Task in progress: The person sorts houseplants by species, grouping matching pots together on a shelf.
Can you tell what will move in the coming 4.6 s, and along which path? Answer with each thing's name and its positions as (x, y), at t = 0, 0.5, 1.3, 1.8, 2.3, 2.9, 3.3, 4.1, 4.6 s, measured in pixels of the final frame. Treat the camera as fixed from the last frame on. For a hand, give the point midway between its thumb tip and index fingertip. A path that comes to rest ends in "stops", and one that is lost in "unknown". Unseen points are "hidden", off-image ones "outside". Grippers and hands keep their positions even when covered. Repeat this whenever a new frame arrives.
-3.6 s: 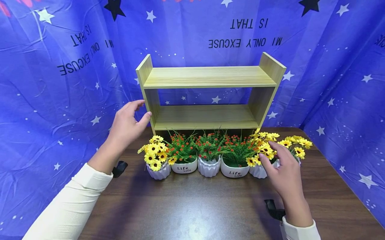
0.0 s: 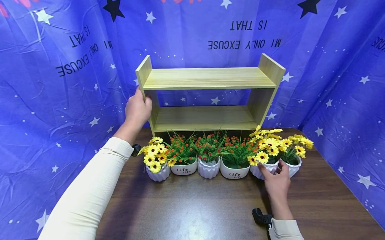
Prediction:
yellow daisies in white ribbed pot: (265, 155) (273, 150) (275, 132) (276, 118) (281, 84) (273, 65) (267, 56) (255, 49) (255, 49)
right hand: (271, 163) (278, 158) (280, 141) (280, 128) (282, 99) (275, 75) (268, 66) (258, 58) (259, 58)

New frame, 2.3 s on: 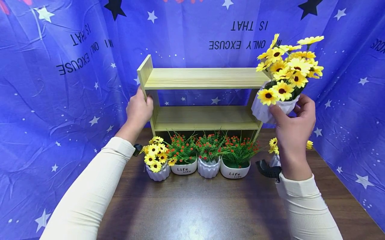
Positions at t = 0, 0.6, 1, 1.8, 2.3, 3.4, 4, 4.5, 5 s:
yellow daisies in white ribbed pot: (283, 85) (275, 66) (269, 57) (257, 49) stops
yellow daisies in white ribbed pot: (280, 156) (280, 156) (280, 156) (280, 156) (280, 156) (280, 156) (280, 156) (280, 156) (290, 156)
right hand: (283, 99) (276, 76) (269, 67) (259, 58) (261, 59) (292, 130) (309, 154) (302, 164) (295, 164)

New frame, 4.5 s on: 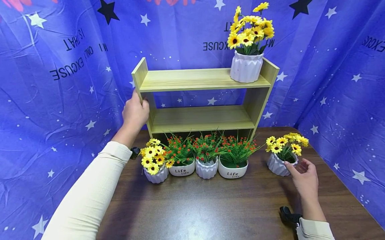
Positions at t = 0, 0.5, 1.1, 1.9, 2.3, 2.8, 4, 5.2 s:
yellow daisies in white ribbed pot: (284, 155) (284, 154) (284, 154) (284, 147) (288, 135) (288, 108) (215, 56) (210, 49)
right hand: (298, 161) (292, 162) (290, 161) (290, 153) (291, 141) (288, 116) (218, 67) (214, 56)

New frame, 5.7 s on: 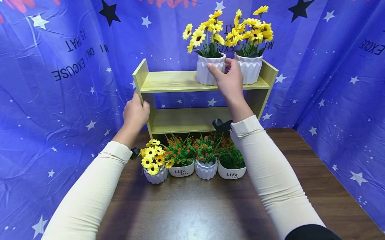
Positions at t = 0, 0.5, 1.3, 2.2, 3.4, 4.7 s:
right hand: (217, 61) (212, 93) (182, 153) (165, 179) (159, 169) (158, 169)

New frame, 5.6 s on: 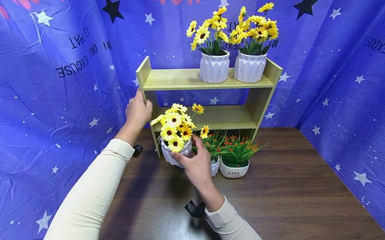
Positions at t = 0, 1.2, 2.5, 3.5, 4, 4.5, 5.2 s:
yellow daisies in white pot with twine: (177, 137) (179, 66) (172, 54) stops
right hand: (178, 144) (182, 75) (178, 60) (225, 121) (238, 153) (243, 167) (244, 166)

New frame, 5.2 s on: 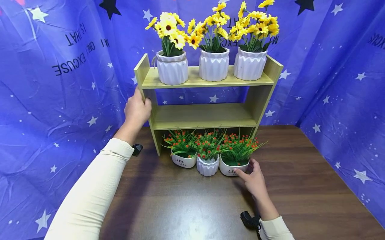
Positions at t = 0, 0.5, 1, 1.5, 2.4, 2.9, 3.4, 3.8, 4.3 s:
red-flowered plant in oval 'Life' pot: (235, 156) (236, 155) (241, 154) (249, 144) (243, 113) (239, 106) (238, 103) stops
right hand: (243, 165) (241, 162) (248, 161) (256, 152) (252, 118) (244, 110) (246, 106) (246, 130) (226, 158)

